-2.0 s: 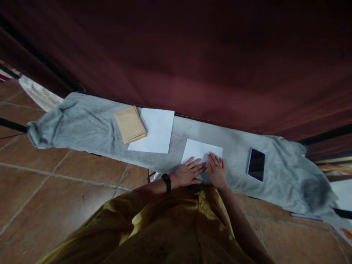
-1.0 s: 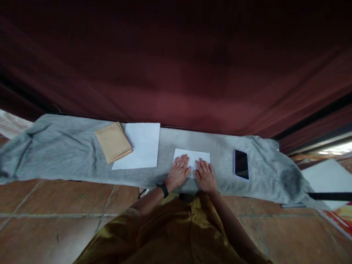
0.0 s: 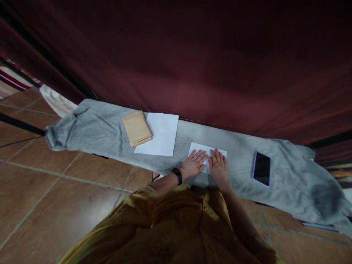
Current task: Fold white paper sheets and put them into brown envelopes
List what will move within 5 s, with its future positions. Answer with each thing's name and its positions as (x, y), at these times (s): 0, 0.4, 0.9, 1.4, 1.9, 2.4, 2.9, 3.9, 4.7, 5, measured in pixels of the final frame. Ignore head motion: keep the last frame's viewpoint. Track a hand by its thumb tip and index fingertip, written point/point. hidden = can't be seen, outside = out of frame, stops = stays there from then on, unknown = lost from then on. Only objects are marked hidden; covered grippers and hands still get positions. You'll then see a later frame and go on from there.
folded white paper sheet: (207, 160) (207, 160) (205, 158) (207, 159) (218, 154) (206, 153) (202, 156) stops
left hand: (205, 166)/(207, 157) (205, 166)/(208, 157) (197, 160)/(195, 148) (195, 159)/(193, 147) (216, 173)/(212, 151) (200, 152)/(203, 151) (200, 173)/(202, 175) (202, 153)/(202, 144) (198, 151)/(198, 142) (196, 152)/(192, 143)
right hand: (210, 160)/(211, 152) (216, 159)/(220, 152) (217, 159)/(221, 151) (224, 163)/(224, 163) (232, 157)/(228, 161) (224, 162)/(224, 156) (219, 167)/(221, 159) (211, 157)/(216, 149) (210, 155)/(213, 147) (212, 156)/(216, 148)

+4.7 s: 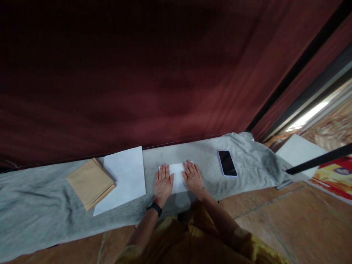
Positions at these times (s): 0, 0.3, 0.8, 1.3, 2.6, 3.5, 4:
left hand: (172, 176)/(169, 167) (169, 179)/(163, 169) (178, 188)/(176, 176) (175, 193)/(171, 180) (176, 179)/(176, 169) (170, 178)/(167, 168) (180, 180)/(177, 169)
right hand: (184, 174)/(184, 165) (186, 173)/(187, 164) (184, 175)/(185, 166) (184, 184)/(184, 173) (184, 184)/(184, 172) (183, 177)/(185, 166) (184, 177)/(186, 166)

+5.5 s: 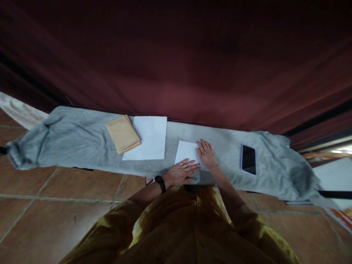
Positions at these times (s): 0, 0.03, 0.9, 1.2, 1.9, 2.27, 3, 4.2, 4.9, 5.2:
folded white paper sheet: (193, 156) (193, 156) (195, 156) (195, 156) (195, 156) (195, 155) (195, 156) (196, 155) (203, 151) (198, 156)
left hand: (194, 182)/(200, 170) (194, 182)/(200, 170) (199, 159)/(197, 148) (194, 155)/(191, 144) (191, 159)/(185, 146) (192, 160)/(185, 147) (191, 160)/(186, 147) (185, 153)/(180, 152) (191, 154)/(189, 150) (184, 152)/(177, 140)
right hand: (198, 150)/(198, 142) (199, 150)/(199, 142) (199, 162)/(199, 153) (199, 162)/(199, 153) (197, 162)/(198, 153) (198, 165)/(199, 156) (199, 164)/(202, 154) (192, 166)/(196, 154) (217, 154)/(214, 151) (214, 164)/(217, 161)

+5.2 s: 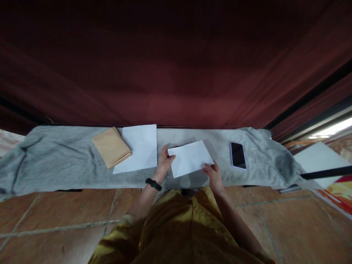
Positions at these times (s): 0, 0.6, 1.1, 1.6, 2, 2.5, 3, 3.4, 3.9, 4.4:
left hand: (176, 157)/(168, 146) (181, 158)/(183, 150) (189, 163)/(190, 153) (191, 160)/(193, 152) (192, 179)/(196, 168) (190, 170)/(190, 160) (188, 162)/(185, 151) (189, 163)/(185, 152) (189, 163)/(185, 152) (185, 159)/(183, 150)
right hand: (206, 164)/(208, 161) (207, 172)/(207, 166) (193, 159)/(191, 152) (195, 159)/(193, 151) (194, 159)/(192, 152) (193, 160)/(192, 151) (196, 158)/(197, 150) (193, 158)/(193, 150) (196, 159)/(199, 150) (197, 158)/(199, 149)

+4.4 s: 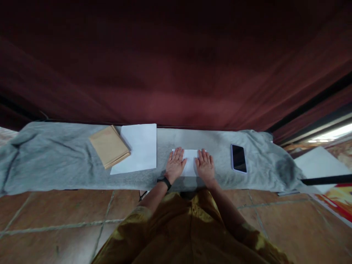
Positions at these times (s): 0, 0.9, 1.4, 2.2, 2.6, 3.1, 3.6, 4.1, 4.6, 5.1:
left hand: (185, 161)/(184, 151) (188, 166)/(187, 156) (184, 167)/(180, 156) (187, 159)/(186, 150) (187, 159)/(186, 150) (188, 164)/(185, 154) (190, 188)/(192, 175) (190, 194)/(193, 180) (189, 194)/(192, 179) (188, 188)/(187, 173)
right hand: (197, 160)/(199, 151) (192, 162)/(193, 154) (200, 165)/(203, 156) (198, 163)/(201, 155) (194, 159)/(196, 151) (201, 161)/(205, 152) (201, 162)/(205, 153) (198, 180)/(197, 168) (205, 182)/(208, 169) (199, 185)/(199, 172)

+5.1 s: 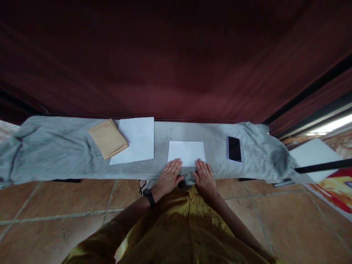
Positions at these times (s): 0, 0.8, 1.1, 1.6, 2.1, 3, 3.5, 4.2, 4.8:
left hand: (184, 176)/(183, 163) (196, 150)/(195, 142) (190, 153)/(188, 144) (176, 153)/(172, 144) (174, 150)/(173, 149) (182, 164)/(185, 163) (177, 171)/(184, 165) (181, 169)/(188, 165) (177, 153)/(176, 146)
right hand: (194, 174)/(195, 162) (195, 174)/(196, 163) (196, 160)/(196, 153) (197, 152)/(200, 144) (197, 152)/(199, 144) (205, 157)/(205, 149) (180, 154)/(176, 148) (201, 163)/(194, 156) (199, 155)/(198, 155)

